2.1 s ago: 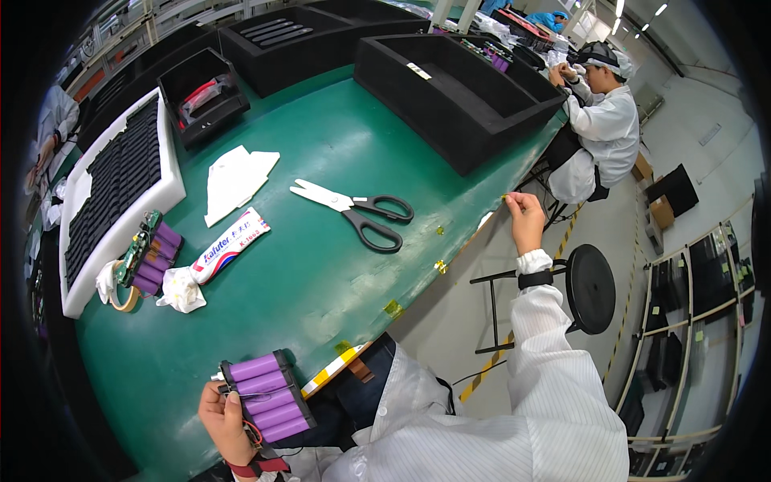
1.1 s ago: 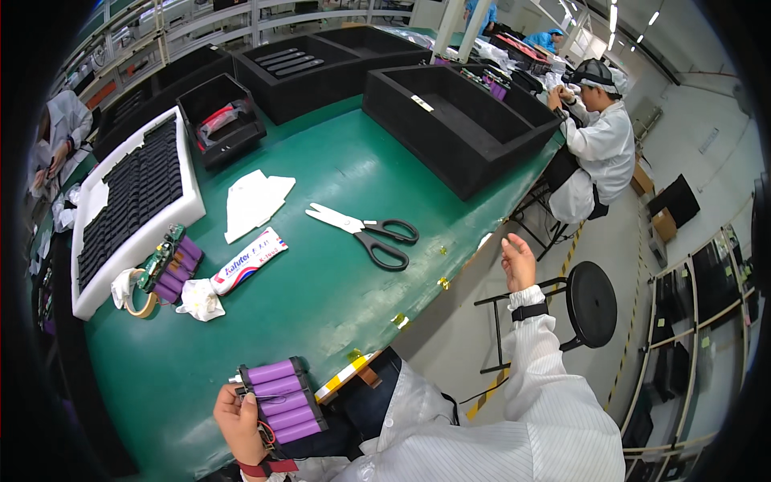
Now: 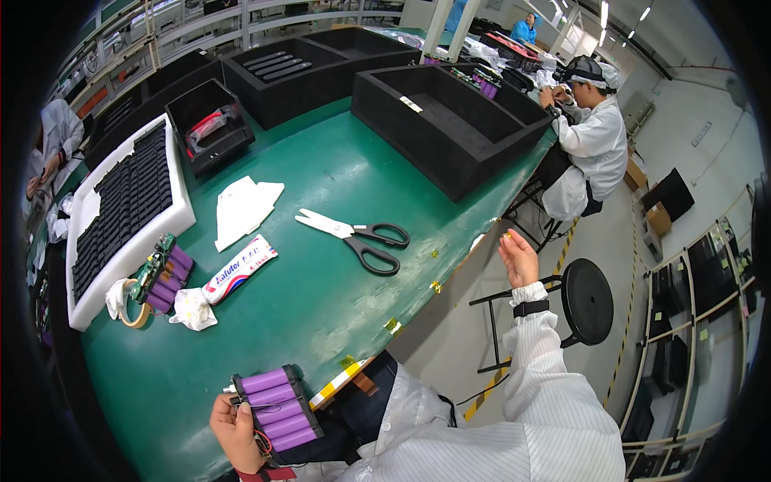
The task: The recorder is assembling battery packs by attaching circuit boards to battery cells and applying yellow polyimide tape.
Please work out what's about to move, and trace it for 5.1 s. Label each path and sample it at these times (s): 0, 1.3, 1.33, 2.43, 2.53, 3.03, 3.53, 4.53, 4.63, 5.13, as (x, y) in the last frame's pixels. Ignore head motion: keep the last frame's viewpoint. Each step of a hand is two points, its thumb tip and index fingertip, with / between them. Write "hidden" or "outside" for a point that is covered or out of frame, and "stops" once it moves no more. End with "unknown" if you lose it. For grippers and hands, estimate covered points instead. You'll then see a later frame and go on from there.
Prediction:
purple battery pack with green circuit board: (276, 410) (272, 409) (272, 409) (275, 410) (275, 410) (274, 411) (276, 410) (275, 405) (272, 405) (245, 396)
left hand: (243, 401)/(242, 400) (238, 397)/(241, 395) (238, 397)/(241, 395) (238, 401)/(241, 401) (238, 401)/(241, 401) (241, 403)/(241, 402) (244, 404)/(243, 400) (242, 396)/(244, 393) (237, 396)/(240, 393) (208, 384)/(217, 375)
right hand: (508, 235)/(507, 231) (399, 331)/(392, 322) (394, 334)/(387, 326) (387, 339)/(382, 335) (386, 340)/(383, 335) (403, 333)/(394, 324) (424, 317)/(422, 309) (418, 334)/(419, 314) (409, 331)/(402, 315) (389, 341)/(372, 315)

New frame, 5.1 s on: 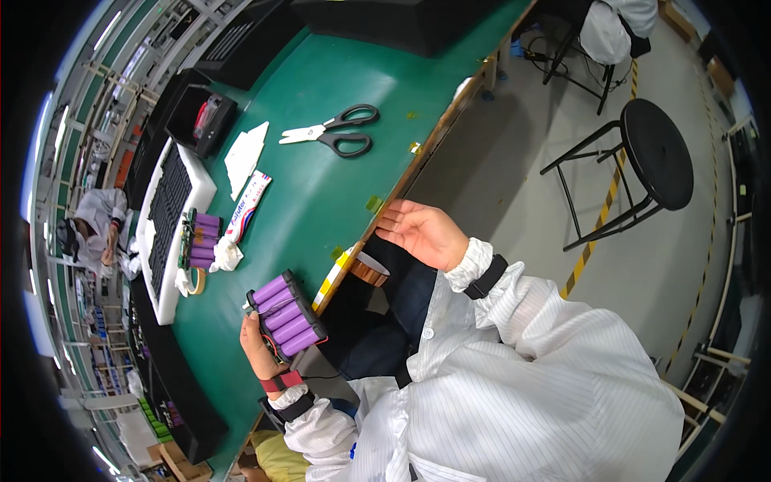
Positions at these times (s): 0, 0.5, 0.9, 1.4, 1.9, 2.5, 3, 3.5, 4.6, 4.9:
purple battery pack with green circuit board: (286, 316) (281, 315) (289, 314) (299, 310) (301, 311) (300, 329) (298, 314) stops
strip of yellow polyimide tape: (375, 205) (379, 209) (388, 213) (384, 207) (368, 197) (335, 162) (253, 296) (250, 302) (277, 338) (285, 341)
left hand: (249, 313)/(260, 304) (247, 310)/(259, 302) (254, 308)/(264, 306) (265, 305)/(272, 310) (271, 306)/(275, 315) (270, 326)/(271, 316) (283, 314)/(282, 311) (287, 314)/(285, 313) (288, 318)/(284, 314) (291, 319)/(284, 312)
right hand: (396, 226)/(374, 203) (391, 215)/(384, 212) (419, 225)/(406, 221) (415, 193)/(401, 200) (391, 195)/(393, 194) (353, 166)/(365, 173) (294, 283)/(286, 277) (287, 295)/(277, 269) (319, 340)/(300, 318) (328, 339)/(308, 323)

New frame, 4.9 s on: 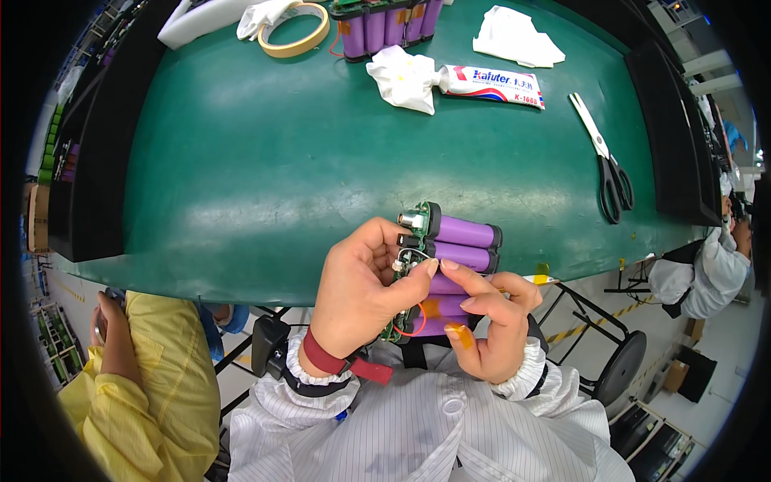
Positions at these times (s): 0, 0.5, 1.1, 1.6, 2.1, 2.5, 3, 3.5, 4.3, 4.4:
strip of yellow polyimide tape: (448, 323) (461, 353) (467, 271) (466, 277) (486, 254) (493, 253) (464, 267) (489, 254) (485, 254) (495, 250)
right hand: (439, 320)/(464, 304) (441, 332)/(473, 309) (473, 274)/(475, 261) (460, 284)/(459, 267) (482, 259)/(466, 251) (484, 265)/(478, 248) (467, 277)/(465, 254) (482, 259)/(476, 245) (482, 258)/(477, 238) (484, 255)/(479, 238)

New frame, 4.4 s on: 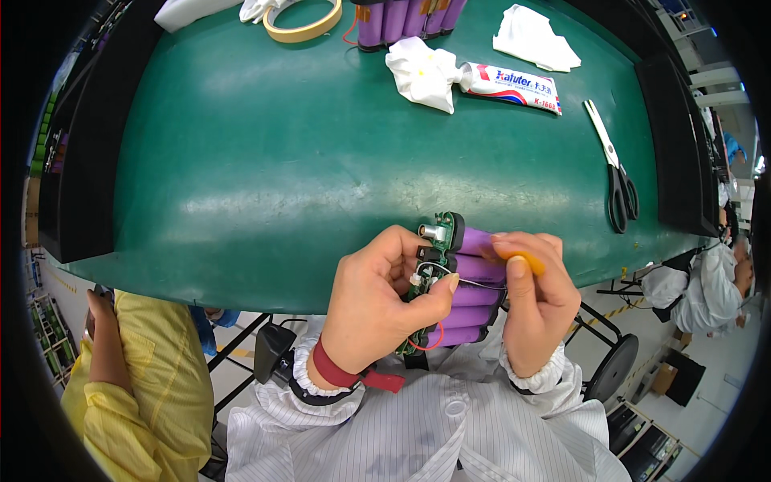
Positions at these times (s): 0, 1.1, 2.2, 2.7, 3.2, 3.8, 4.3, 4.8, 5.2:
strip of yellow polyimide tape: (511, 259) (487, 272) (471, 278) (471, 274) (466, 281) (467, 277) stops
right hand: (499, 264)/(496, 246) (488, 278)/(483, 253) (469, 297)/(468, 272) (468, 295)/(470, 278) (470, 306)/(469, 291) (468, 318)/(477, 301) (478, 312)/(479, 303) (475, 306)/(476, 303) (471, 307)/(473, 304)

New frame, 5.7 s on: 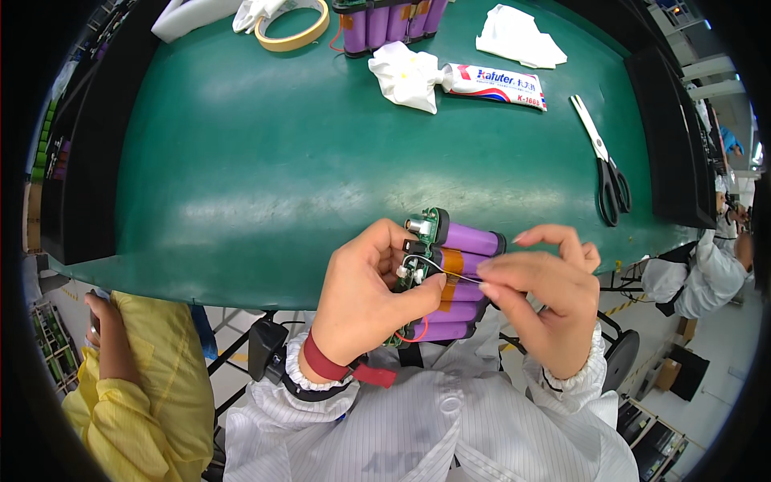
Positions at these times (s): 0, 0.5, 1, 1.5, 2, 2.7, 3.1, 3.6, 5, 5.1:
purple battery pack with green circuit board: (449, 276) (449, 274) (448, 274) (447, 273) (446, 275) (446, 278) (445, 276) (446, 276) (471, 278) (485, 272)
left hand: (440, 277)/(419, 255) (436, 276)/(418, 256) (431, 264)/(420, 249) (430, 263)/(420, 248) (425, 260)/(418, 246) (417, 260)/(415, 245) (426, 245)/(420, 242) (436, 259)/(420, 245) (458, 295)/(468, 245) (466, 297)/(483, 242)
right hand: (478, 299)/(484, 284) (471, 277)/(476, 273) (445, 310)/(449, 294) (457, 306)/(441, 296) (451, 301)/(463, 288) (451, 275)/(456, 263) (454, 271)/(458, 268) (451, 273)/(455, 255) (486, 294)/(485, 247) (483, 295)/(480, 252)

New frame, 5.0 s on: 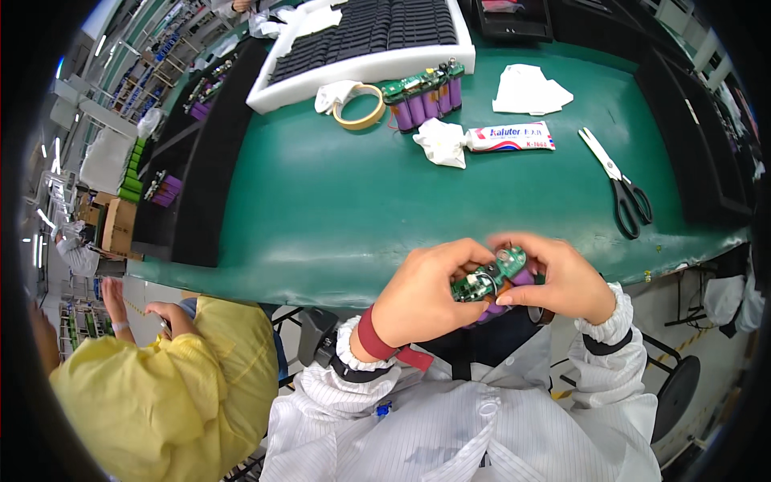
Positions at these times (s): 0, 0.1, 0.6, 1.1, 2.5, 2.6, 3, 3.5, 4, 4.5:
purple battery pack with green circuit board: (492, 283) (500, 277) (496, 239) (472, 234) (516, 229) (518, 238) (518, 235) (506, 233) stops
left hand: (483, 297)/(487, 258) (485, 295)/(494, 252) (480, 255)/(508, 192) (467, 256)/(439, 192) (452, 278)/(458, 242) (440, 256)/(443, 229) (474, 274)/(478, 262) (475, 251)/(468, 243) (468, 252)/(465, 233) (481, 247)/(471, 221)
right hand: (503, 294)/(502, 259) (501, 295)/(500, 264) (493, 264)/(501, 235) (490, 260)/(496, 210) (534, 252)/(535, 224) (538, 251)/(532, 225) (536, 255)/(532, 224) (510, 263)/(513, 247) (522, 242)/(528, 237) (513, 232)/(521, 230)

